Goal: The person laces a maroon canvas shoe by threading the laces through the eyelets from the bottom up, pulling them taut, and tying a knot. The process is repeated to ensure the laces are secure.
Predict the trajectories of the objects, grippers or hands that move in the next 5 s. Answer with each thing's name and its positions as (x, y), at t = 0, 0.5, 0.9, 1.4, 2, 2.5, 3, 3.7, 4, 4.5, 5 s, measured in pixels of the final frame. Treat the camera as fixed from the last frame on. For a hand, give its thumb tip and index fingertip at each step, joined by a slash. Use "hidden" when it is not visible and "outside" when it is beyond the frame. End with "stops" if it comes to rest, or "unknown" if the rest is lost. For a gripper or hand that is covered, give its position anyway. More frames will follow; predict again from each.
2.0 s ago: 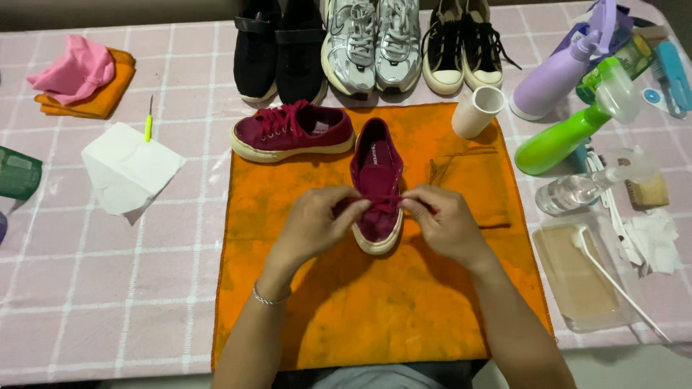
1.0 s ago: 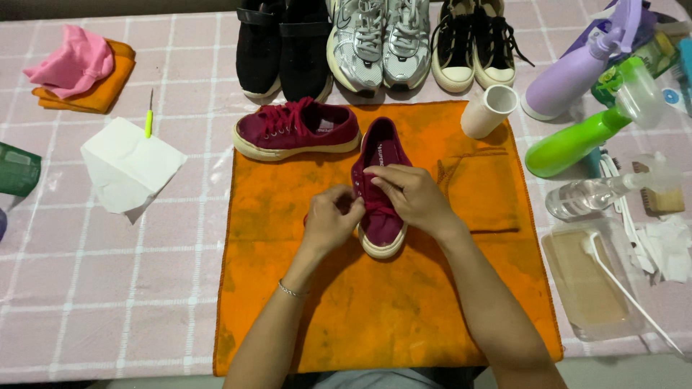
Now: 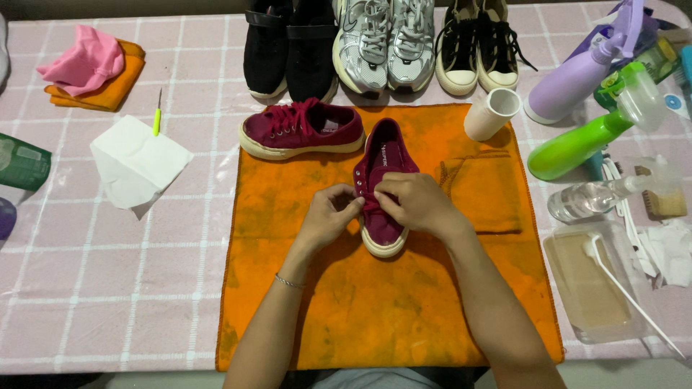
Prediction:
maroon shoelace: (370, 202) (363, 200) (331, 202) (329, 199) (399, 205) (402, 200) (394, 200) (396, 206) (351, 201) (339, 199) (395, 205)
left hand: (365, 200)/(363, 196) (348, 191)/(351, 195) (195, 187)/(202, 191) (128, 178)/(137, 166) (400, 180)/(396, 177) (403, 189)/(403, 183) (395, 166)/(397, 154) (400, 172)/(403, 159) (297, 115)/(287, 112) (235, 125)/(225, 119) (399, 187)/(404, 183)
right hand: (376, 195)/(375, 195) (370, 194)/(370, 193) (369, 196)/(373, 198) (392, 197)/(383, 186) (407, 183)/(417, 177) (415, 183)/(412, 190) (401, 191)/(404, 190) (400, 201)/(402, 201) stops

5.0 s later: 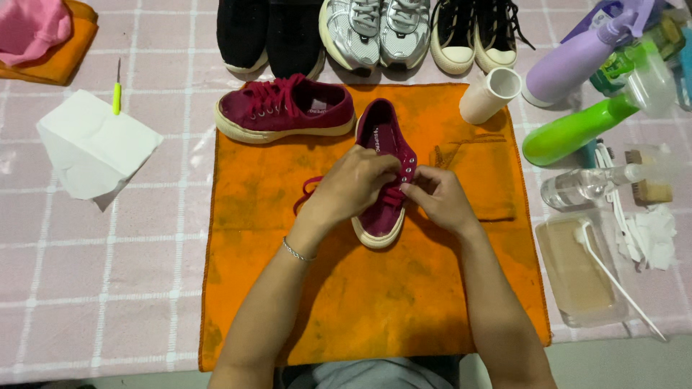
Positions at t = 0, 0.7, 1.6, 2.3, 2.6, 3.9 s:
maroon shoelace: (388, 196) (338, 194) (327, 191) (380, 185) stops
left hand: (392, 176)/(398, 172) (273, 120)/(278, 111) (207, 116)/(199, 107) (367, 186)/(371, 175) (366, 198)/(372, 176) (368, 185)/(363, 179)
right hand: (397, 186)/(397, 188) (397, 185)/(398, 185) (389, 189)/(398, 174) (398, 179)/(402, 171) (399, 192)/(397, 173) (392, 169)/(396, 185)

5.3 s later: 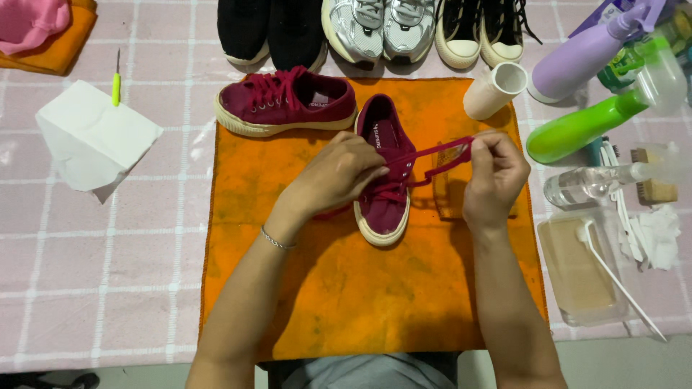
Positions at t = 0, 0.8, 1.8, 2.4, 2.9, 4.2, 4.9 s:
maroon shoelace: (411, 173) (402, 181) (366, 193) (362, 198) (399, 192) (383, 194) (383, 195)
left hand: (387, 173)/(381, 176) (390, 175)/(385, 174) (310, 179)/(305, 172) (287, 161)/(281, 129) (341, 200)/(356, 188) (372, 211)/(361, 201) (366, 211)/(362, 206)
right hand: (479, 140)/(470, 150) (426, 161)/(435, 138) (396, 181)/(398, 166) (392, 186)/(390, 160) (327, 218)/(329, 197) (406, 189)/(406, 191) (406, 186)/(404, 188)

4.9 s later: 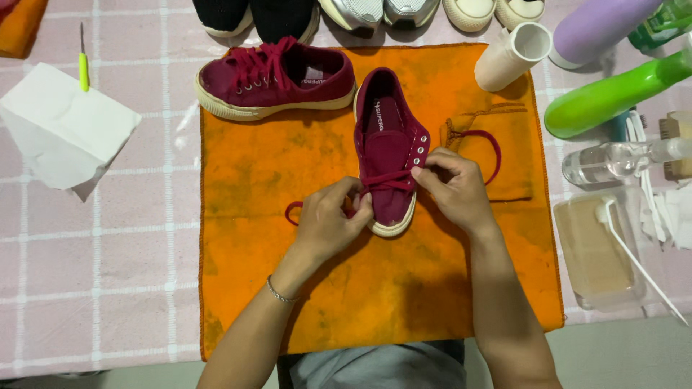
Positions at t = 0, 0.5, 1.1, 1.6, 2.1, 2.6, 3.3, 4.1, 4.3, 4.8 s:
maroon shoelace: (387, 182) (386, 181) (388, 179) (389, 179) (385, 179) (387, 179) (370, 196) (408, 175) stops
left hand: (369, 199)/(364, 194) (369, 197)/(360, 177) (368, 184)/(368, 180) (358, 184)/(360, 175) (375, 197)/(366, 178) (368, 185)/(367, 175) (344, 201)/(347, 189) (399, 170)/(401, 166) (396, 166)/(400, 162) (398, 179)/(402, 165)
right hand: (412, 171)/(410, 173) (410, 177)/(415, 177) (404, 194)/(411, 174) (414, 182)/(421, 167) (401, 191)/(408, 189) (410, 179)/(414, 176) (361, 202)/(351, 204) (427, 158)/(432, 149) (405, 176)/(412, 165) (407, 175)/(404, 165)

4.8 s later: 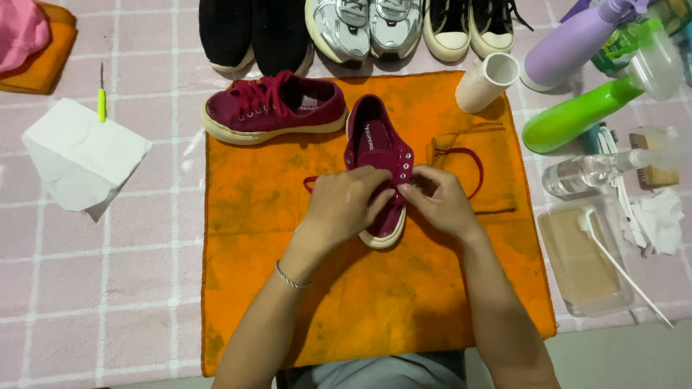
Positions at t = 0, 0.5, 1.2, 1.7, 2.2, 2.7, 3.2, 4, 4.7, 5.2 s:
maroon shoelace: (396, 190) (368, 186) (383, 191) (389, 193) (323, 184) (343, 183) (348, 189) (331, 190) (346, 195) (334, 196)
left hand: (385, 191)/(389, 179) (339, 161)/(336, 147) (368, 172)/(364, 177) (366, 176)/(374, 162) (213, 162)/(219, 166) (350, 199)/(347, 181) (351, 191)/(348, 192) (321, 139)/(322, 139) (342, 196)/(346, 182) (324, 204)/(327, 201)
right hand: (396, 188)/(392, 179) (397, 184)/(402, 165) (399, 182)/(395, 172) (400, 183)/(392, 169) (403, 181)/(399, 160) (389, 205)/(393, 193) (395, 194)/(395, 193) (411, 177)/(403, 171) (395, 192)/(395, 180) (386, 199)/(387, 188)

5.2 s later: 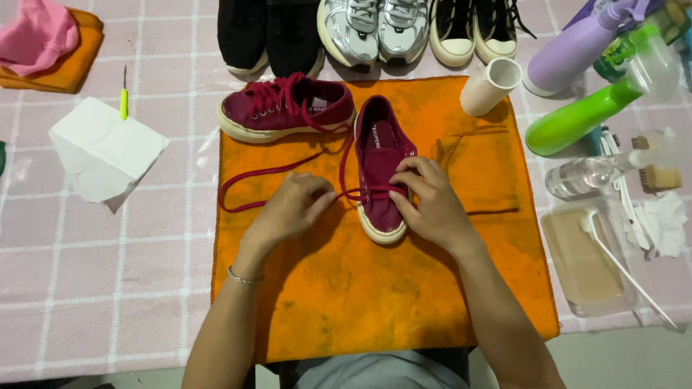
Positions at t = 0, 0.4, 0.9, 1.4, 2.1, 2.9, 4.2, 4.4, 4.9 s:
maroon shoelace: (341, 191) (333, 190) (332, 182) (308, 198) (324, 233) (292, 227) (287, 228) stops
left hand: (331, 198)/(334, 195) (325, 204)/(326, 199) (315, 191)/(316, 183) (294, 210)/(285, 236) (293, 261)/(309, 267) (401, 212)/(406, 210) (397, 180)/(396, 182) (392, 183)/(395, 182) (387, 189)/(393, 182)
right hand: (391, 194)/(392, 184) (398, 196)/(395, 171) (398, 196)/(397, 187) (398, 195)/(396, 183) (362, 232)/(347, 227) (394, 217)/(389, 198) (406, 185)/(400, 183) (411, 181)/(408, 180) (405, 188)/(407, 182)

